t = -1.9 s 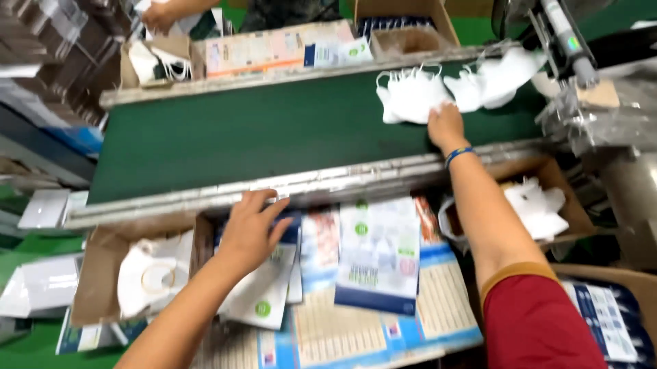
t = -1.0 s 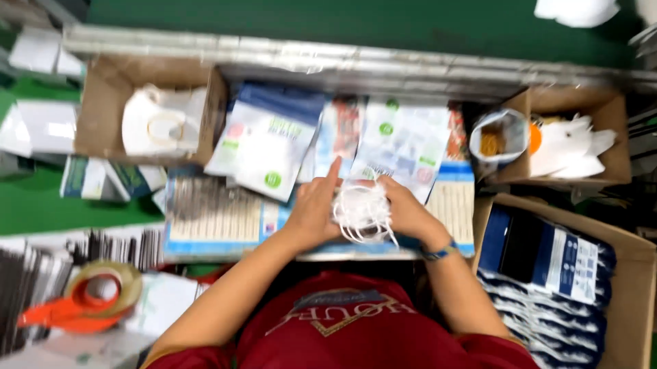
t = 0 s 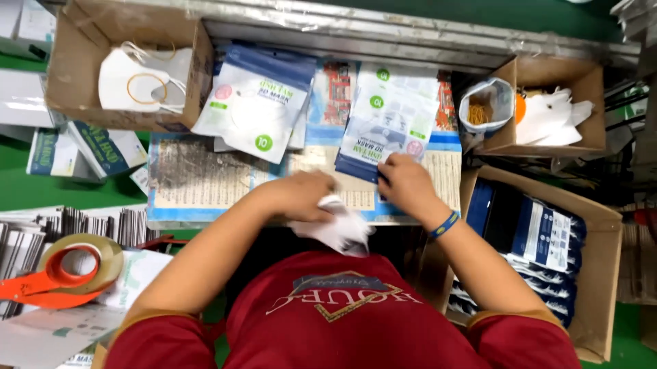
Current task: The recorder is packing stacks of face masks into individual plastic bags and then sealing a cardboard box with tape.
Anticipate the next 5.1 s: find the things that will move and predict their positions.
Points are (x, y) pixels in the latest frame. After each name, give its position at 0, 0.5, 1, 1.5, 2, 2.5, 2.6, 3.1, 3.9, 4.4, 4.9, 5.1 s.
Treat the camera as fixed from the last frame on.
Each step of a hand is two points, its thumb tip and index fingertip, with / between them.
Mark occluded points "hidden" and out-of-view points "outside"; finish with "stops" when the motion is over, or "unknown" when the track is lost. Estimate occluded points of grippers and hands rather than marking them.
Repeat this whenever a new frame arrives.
stack of white face masks: (337, 228) (365, 231) (339, 171) hidden hidden hidden hidden hidden hidden hidden hidden hidden
stack of white face masks: outside outside outside outside outside outside outside outside outside outside (392, 49) (359, 165)
white and navy mask bag: (382, 144) (387, 138) (394, 148) (373, 236) (373, 227) (372, 222) (362, 218) (345, 189) (255, 69) (263, 71) stops
left hand: (334, 224)/(337, 199) (359, 224)/(365, 196) (344, 164)/(345, 157) (365, 245)/(372, 248) (357, 239)/(351, 232) (346, 221)/(335, 218) (337, 217)/(322, 214) (310, 187)/(302, 164) (291, 108)/(273, 61) outside (375, 77)/(374, 44) (338, 174)/(339, 141)
right hand: (382, 179)/(382, 168) (388, 152)/(376, 146) (361, 172)/(360, 141) (358, 260)/(354, 218) (367, 228)/(363, 217) (382, 212)/(381, 209) (389, 205)/(390, 204) (374, 172)/(373, 170) (386, 28)/outside outside (416, 67)/(402, 46) (385, 190)/(372, 136)

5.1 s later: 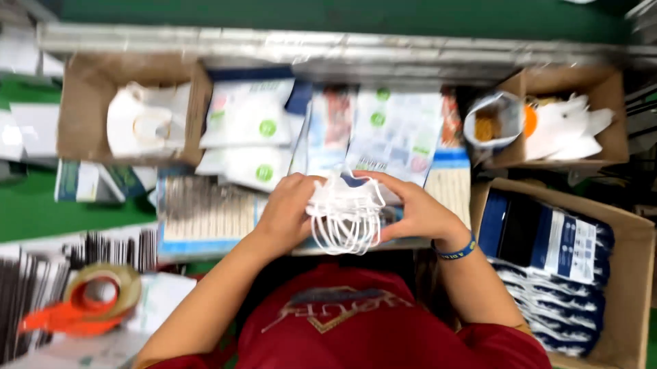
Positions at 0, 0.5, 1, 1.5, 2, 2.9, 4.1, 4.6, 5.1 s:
stack of white face masks: (346, 208) (345, 245) (367, 237) (362, 253) (355, 219) (341, 195) hidden hidden hidden
white and navy mask bag: (390, 154) (390, 154) (390, 154) (380, 158) (386, 154) (379, 177) (358, 270) (253, 96) (277, 128)
pile of filled mask bags: (251, 162) (251, 162) (251, 162) (251, 162) (251, 162) (251, 162) (251, 162) (251, 162) (257, 137)
left hand: (327, 215)/(326, 181) (334, 238)/(328, 210) (336, 256)/(339, 212) (359, 245)/(368, 200) (340, 219)/(352, 207) (347, 200)/(352, 190) (328, 270)/(318, 266) (237, 90)/(213, 56) (248, 135)/(201, 114)
right hand: (373, 235)/(358, 177) (347, 237)/(348, 218) (356, 257)/(352, 234) (384, 197)/(389, 192) (391, 177)/(377, 170) (353, 222)/(346, 193) (379, 250)/(376, 247) (272, 76)/(283, 86) (283, 120)/(297, 114)

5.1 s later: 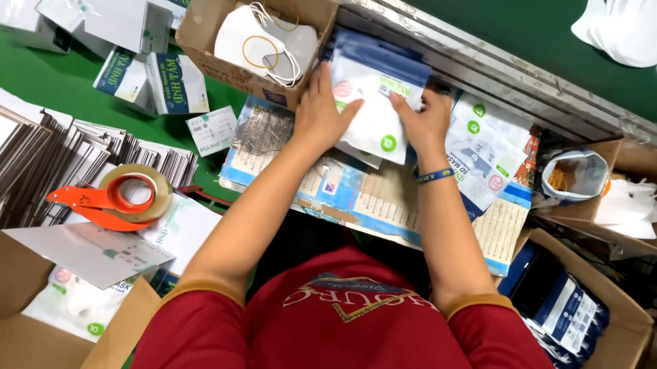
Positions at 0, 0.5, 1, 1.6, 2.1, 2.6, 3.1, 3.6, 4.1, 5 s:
white and navy mask bag: (375, 108) (391, 139) (376, 180) (344, 155) (127, 323) (123, 283) (84, 291) hidden hidden hidden
pile of filled mask bags: (368, 108) (399, 117) (384, 165) (368, 179) (95, 352) (89, 318) (43, 323) hidden hidden hidden
white printed cardboard box: (77, 297) (77, 297) (77, 297) (77, 297) (77, 297) (77, 297) (130, 276) (137, 285) (132, 287) (141, 270)
orange tape dispenser: (116, 200) (116, 200) (116, 200) (116, 200) (116, 200) (116, 200) (116, 200) (116, 200) (116, 200) (132, 252)
left hand: (358, 102)/(325, 64) (360, 164)/(336, 90) (342, 185)/(334, 111) (325, 159)/(308, 119) (90, 359)/(71, 287) (119, 286)/(109, 259) (147, 289)/(113, 269) (167, 319)/(150, 300) (125, 315)/(86, 310) (113, 279)/(104, 264)
right hand: (392, 103)/(402, 103) (391, 176)/(404, 124) (391, 155)/(408, 117) (363, 162)/(375, 111) (285, 278)/(251, 239) (260, 268)/(243, 253) (146, 290)/(113, 269) (131, 269)/(128, 264) (127, 259)/(131, 251) (119, 244)/(138, 231)

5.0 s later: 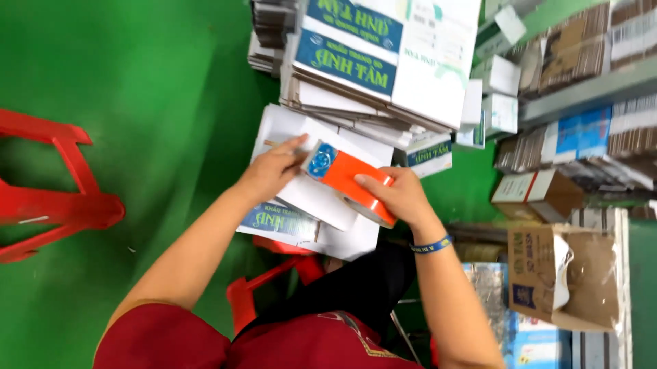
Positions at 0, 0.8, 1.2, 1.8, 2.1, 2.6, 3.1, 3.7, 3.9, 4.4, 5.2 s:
white printed cardboard box: (316, 184) (312, 187) (312, 187) (315, 190) (307, 187) (301, 178) (307, 166) (288, 183) (316, 210) hidden hidden
white printed cardboard box: (388, 49) (388, 49) (388, 49) (388, 49) (388, 49) (388, 49) (388, 49) (388, 49) (388, 49) (336, 32) (309, 209)
orange tape dispenser: (351, 182) (363, 197) (357, 197) (351, 197) (354, 193) (407, 212) (368, 167) (385, 188) stops
left hand: (302, 166)/(311, 154) (279, 141)/(284, 145) (276, 136)/(277, 143) (279, 155)/(276, 137) (301, 158)/(287, 122) (273, 161)/(259, 124) (268, 161)/(260, 126) (228, 194)/(242, 187) (263, 164)/(265, 145) (351, 107)/(354, 74) (343, 217)/(358, 199)
right hand: (370, 179)/(370, 180) (369, 191)/(377, 195) (359, 185)/(374, 193) (346, 185)/(372, 200) (354, 187)/(375, 196) (405, 204)/(414, 211) (359, 175)/(366, 182) (315, 197)/(343, 163) (362, 247)/(413, 179) (535, 205)/(567, 176) (350, 232)/(338, 209)

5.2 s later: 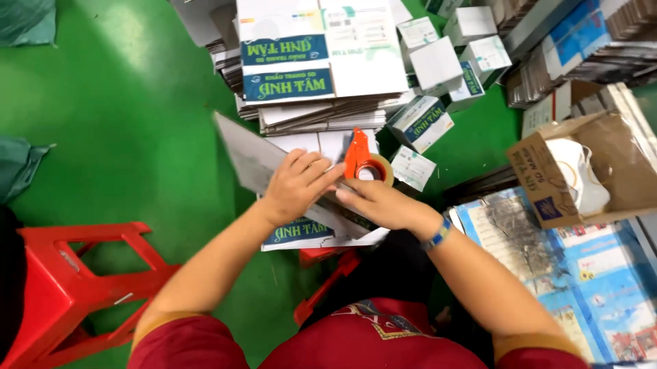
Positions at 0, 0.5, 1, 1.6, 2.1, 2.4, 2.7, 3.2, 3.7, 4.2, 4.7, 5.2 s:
white printed cardboard box: (293, 179) (315, 185) (298, 206) (318, 225) (304, 233) (307, 223) (303, 214) (292, 205) (293, 192) (316, 190) (338, 205) (336, 202)
orange tape dispenser: (365, 164) (365, 164) (365, 164) (365, 164) (365, 164) (365, 164) (365, 164) (365, 164) (362, 176) (441, 177) (403, 196) (395, 204)
left hand: (333, 191)/(340, 171) (319, 246)/(320, 221) (318, 251)/(322, 237) (282, 244)/(278, 218) (292, 225)/(302, 223) (304, 284)/(299, 250) (285, 245)/(239, 211) (260, 229)/(253, 207) (255, 205)/(250, 187) (286, 190)/(275, 165) (320, 193)/(311, 162) (317, 183)/(316, 164)
right hand: (342, 202)/(334, 190) (359, 196)/(348, 194) (358, 207)/(355, 200) (353, 183)/(360, 145) (313, 226)/(312, 182) (316, 212)/(309, 185) (330, 191)/(345, 165) (313, 232)/(327, 184) (336, 186)/(359, 173) (457, 159)/(444, 159) (406, 187)/(407, 185) (398, 199)/(401, 194)

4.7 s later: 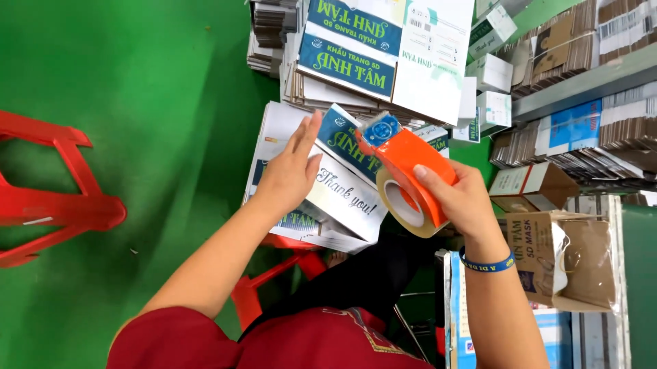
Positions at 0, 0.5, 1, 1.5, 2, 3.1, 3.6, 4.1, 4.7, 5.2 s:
white printed cardboard box: (344, 176) (345, 174) (345, 180) (345, 180) (345, 180) (347, 173) (361, 161) (351, 146) (306, 168) (346, 188)
orange tape dispenser: (409, 176) (399, 184) (409, 191) (410, 184) (394, 179) (385, 174) (447, 218) (405, 205) (373, 111) (373, 111)
left hand: (319, 157)/(314, 118) (320, 145)/(322, 122) (362, 137)/(366, 157) (313, 104)/(313, 111) (302, 90)/(301, 97) (330, 118)/(324, 79) (335, 121)/(320, 75) (303, 130)/(294, 84) (267, 192)/(216, 149) (262, 192)/(261, 144)
right hand: (421, 170)/(416, 166) (411, 182)/(409, 175) (426, 201)/(423, 183) (423, 194)/(424, 179) (402, 174)/(407, 171) (373, 166)/(401, 175) (450, 221)/(457, 210) (409, 173)/(400, 190) (361, 149)/(350, 121) (414, 196)/(406, 159)

